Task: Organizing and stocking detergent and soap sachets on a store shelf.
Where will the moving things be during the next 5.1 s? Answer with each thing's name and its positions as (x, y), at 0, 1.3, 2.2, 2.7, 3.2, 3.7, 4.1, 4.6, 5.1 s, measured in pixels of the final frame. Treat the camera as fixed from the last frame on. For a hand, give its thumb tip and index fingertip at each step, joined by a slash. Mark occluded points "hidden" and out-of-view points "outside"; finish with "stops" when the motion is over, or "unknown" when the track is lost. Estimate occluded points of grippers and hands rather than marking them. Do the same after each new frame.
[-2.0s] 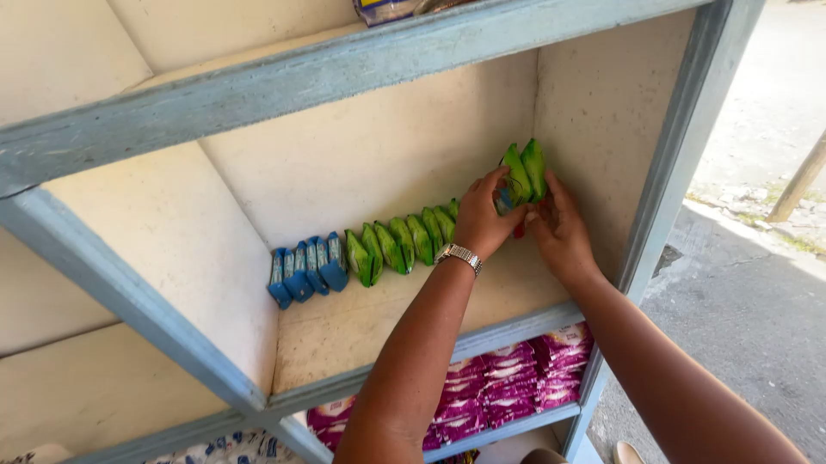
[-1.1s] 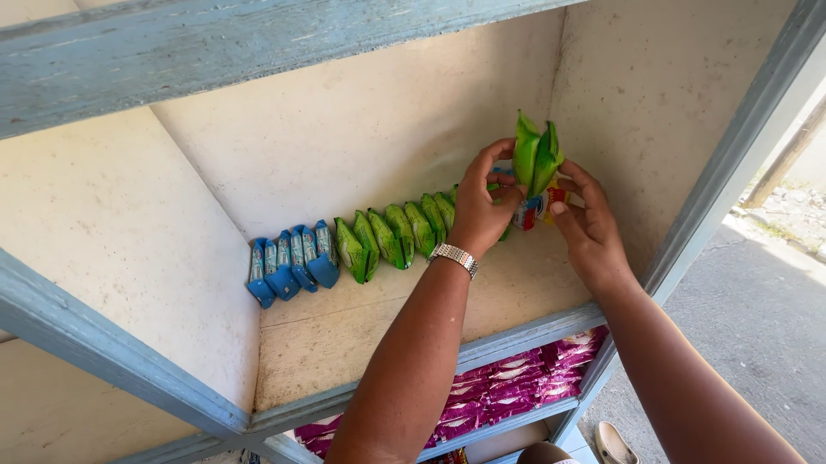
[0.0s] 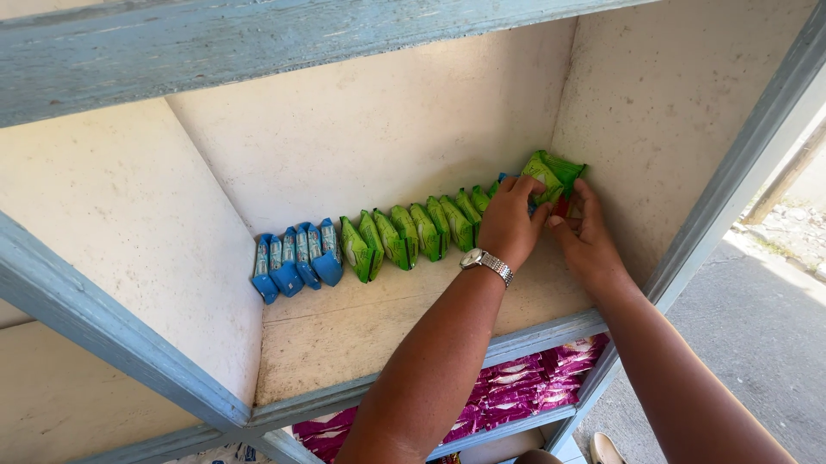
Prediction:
left hand: (548, 206)/(539, 190) (544, 213)/(555, 185) (545, 216)/(550, 187) (541, 221)/(553, 187) (542, 220)/(552, 183) (518, 245)/(534, 213) outside outside outside
right hand: (552, 219)/(574, 180) (553, 212)/(570, 181) (554, 213)/(578, 178) (544, 219)/(569, 182) (544, 220)/(564, 183) (562, 208)/(586, 191) outside/(528, 445) outside outside

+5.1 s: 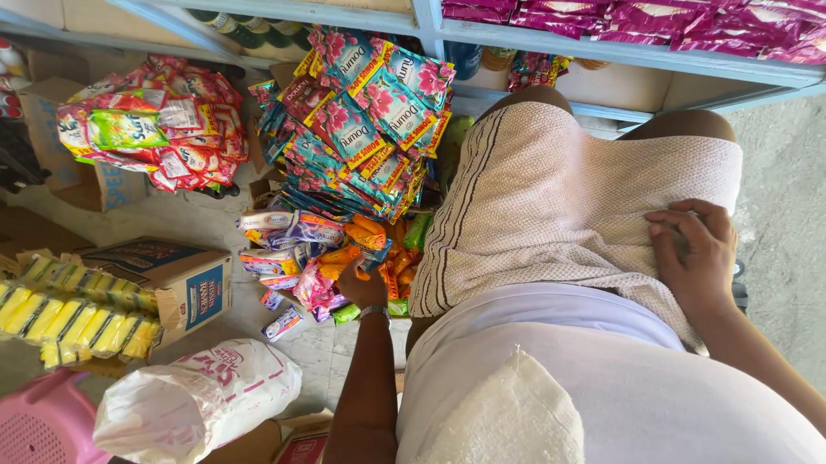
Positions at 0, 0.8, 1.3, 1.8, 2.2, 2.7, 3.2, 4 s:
green twin pack of soap bars: (370, 311) (370, 311) (370, 311) (379, 298) (380, 302) (342, 252) (333, 242) (411, 211)
left hand: (373, 270)/(361, 259) (339, 312)/(331, 311) (339, 316)/(317, 318) (372, 304)/(365, 310) (368, 306)/(363, 328) (336, 254)/(327, 264) (322, 235)/(313, 231) (341, 200)/(361, 199)
right hand: (656, 230)/(654, 226) (660, 220)/(658, 217) (659, 221)/(655, 218) (658, 223)/(654, 219) (659, 224)/(655, 220) (663, 223)/(660, 220) (663, 225)/(659, 221) (622, 236)/(628, 206)

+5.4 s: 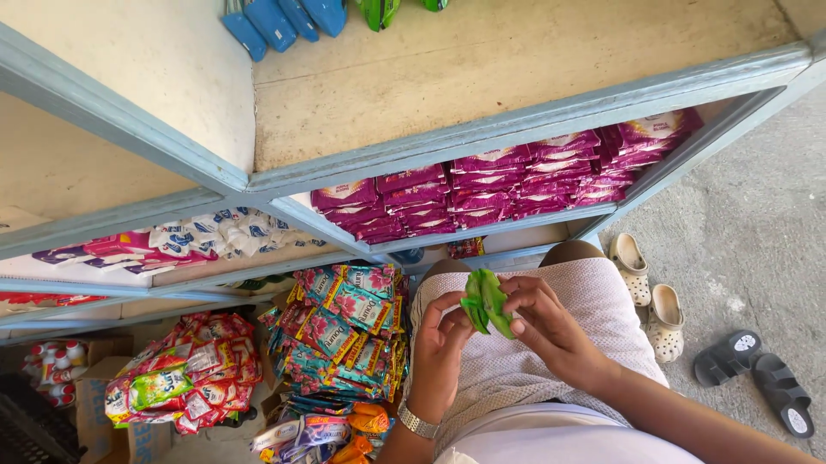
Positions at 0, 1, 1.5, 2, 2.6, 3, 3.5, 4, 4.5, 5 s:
green twin pack of soap bars: (487, 303) (556, 214) (607, 19) outside outside outside stops
left hand: (469, 324)/(465, 299) (533, 272)/(492, 220) (574, 105)/(554, 23) outside outside outside outside outside outside outside
right hand: (515, 324)/(505, 310) (579, 263)/(590, 214) (608, 99)/(618, 57) outside outside outside outside outside outside outside

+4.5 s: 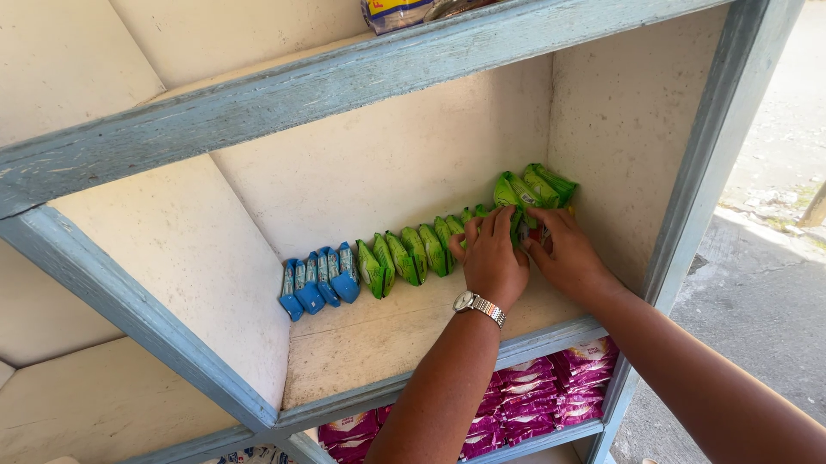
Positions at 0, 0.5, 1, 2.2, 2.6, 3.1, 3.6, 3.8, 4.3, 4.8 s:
left hand: (514, 251)/(510, 209) (510, 252)/(510, 211) (510, 252)/(508, 211) (520, 250)/(512, 206) (511, 250)/(500, 201) (469, 242)/(462, 207) outside outside outside outside
right hand: (529, 242)/(530, 210) (537, 240)/(547, 217) (536, 238)/(550, 217) (536, 242)/(537, 209) (547, 227)/(561, 203) (560, 207)/(576, 192) (555, 363)/(533, 352) (525, 451)/(517, 441) outside outside

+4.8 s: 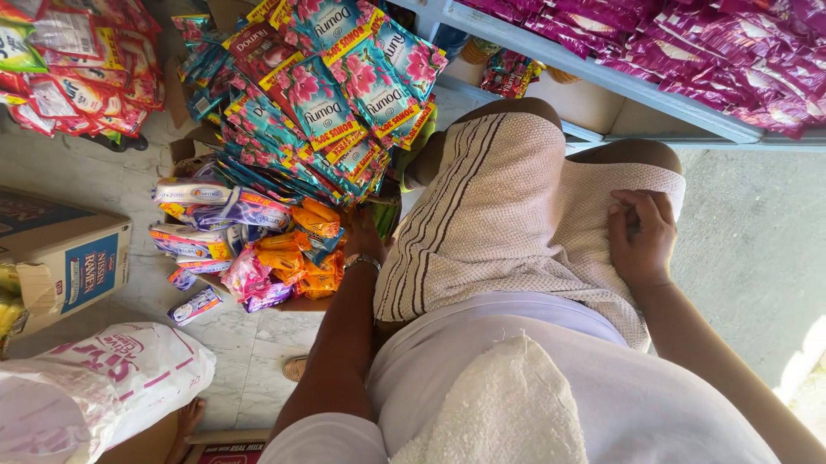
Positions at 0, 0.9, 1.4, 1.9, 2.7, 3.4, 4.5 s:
green twin pack of soap bars: (383, 219) (366, 241) (365, 247) (364, 243) (582, 240) (584, 208) (732, 181)
left hand: (393, 241)/(364, 204) (373, 247)/(356, 238) (351, 242)/(360, 257) (349, 242)/(367, 242) (503, 273)/(509, 232) (504, 249)/(528, 189) (595, 218)/(590, 155)
right hand: (616, 208)/(616, 198) (621, 197)/(619, 189) (623, 197)/(620, 190) (625, 197)/(622, 191) (586, 217)/(563, 204) (541, 251)/(542, 217) (669, 228)/(697, 172)

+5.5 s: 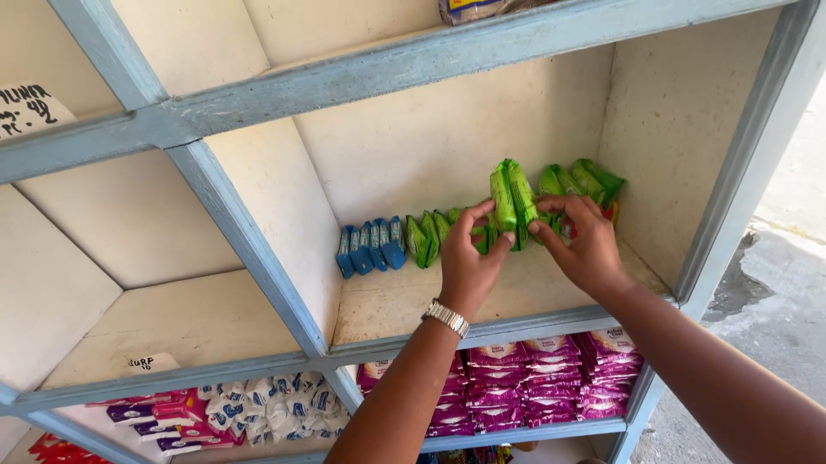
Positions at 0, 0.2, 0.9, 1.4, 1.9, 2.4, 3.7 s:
green twin pack of soap bars: (512, 202) (513, 156) (513, 186) (512, 199) stops
left hand: (513, 239)/(492, 206) (508, 196)/(491, 166) (507, 214)/(496, 191) (507, 221)/(501, 203) (506, 226)/(505, 205) (512, 235)/(500, 201) (507, 239)/(500, 202)
right hand: (533, 225)/(543, 207) (535, 185)/(541, 163) (532, 209)/(535, 189) (535, 217)/(528, 201) (538, 205)/(534, 198) (540, 200)/(536, 194) (564, 204)/(547, 199)

